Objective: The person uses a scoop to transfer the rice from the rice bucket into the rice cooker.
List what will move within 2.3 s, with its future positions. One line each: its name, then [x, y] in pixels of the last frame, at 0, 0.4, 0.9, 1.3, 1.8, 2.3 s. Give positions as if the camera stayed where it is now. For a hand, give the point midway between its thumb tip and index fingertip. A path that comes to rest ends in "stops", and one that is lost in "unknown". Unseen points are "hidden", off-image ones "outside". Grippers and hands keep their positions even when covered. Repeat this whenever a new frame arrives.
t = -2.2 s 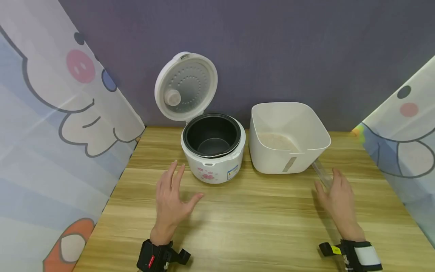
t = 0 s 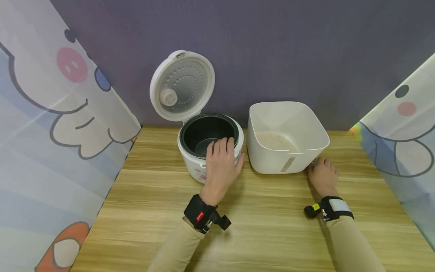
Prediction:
clear plastic scoop: [315, 161] [315, 162] [341, 139] [353, 122] [327, 106] [299, 114]
right hand: [321, 165] [324, 166] [350, 161] [361, 141] [346, 122] [319, 116]

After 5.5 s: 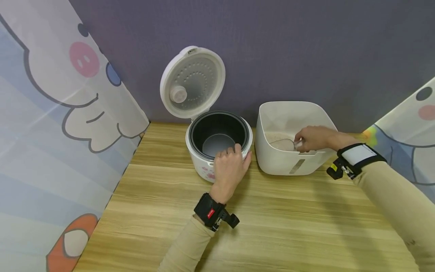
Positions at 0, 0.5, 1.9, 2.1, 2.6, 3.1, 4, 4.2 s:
clear plastic scoop: [288, 145] [289, 145] [295, 140] [295, 138] [298, 134] [301, 127] [265, 120] [259, 120]
right hand: [300, 150] [300, 149] [310, 142] [310, 140] [314, 135] [321, 129] [283, 119] [276, 117]

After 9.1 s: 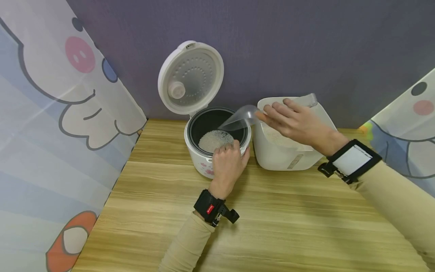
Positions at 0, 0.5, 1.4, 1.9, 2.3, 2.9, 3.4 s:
clear plastic scoop: [246, 116] [285, 102] [308, 133] [308, 138] [309, 140] [305, 141] [296, 142]
right hand: [268, 111] [306, 96] [327, 121] [322, 128] [322, 138] [316, 139] [305, 143]

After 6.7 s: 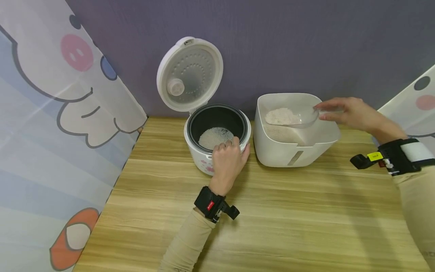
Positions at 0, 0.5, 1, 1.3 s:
clear plastic scoop: [302, 116] [284, 108] [260, 107] [253, 106]
right hand: [322, 110] [305, 98] [277, 98] [270, 98]

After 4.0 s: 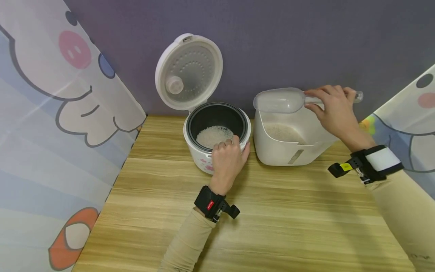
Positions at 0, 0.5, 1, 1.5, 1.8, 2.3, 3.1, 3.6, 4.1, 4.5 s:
clear plastic scoop: [289, 100] [302, 116] [310, 131] [310, 137] [308, 138] [302, 139] [295, 139] [291, 136] [291, 134] [293, 132]
right hand: [310, 98] [325, 114] [330, 121] [327, 131] [321, 138] [315, 138] [305, 139] [300, 135] [304, 130] [309, 128]

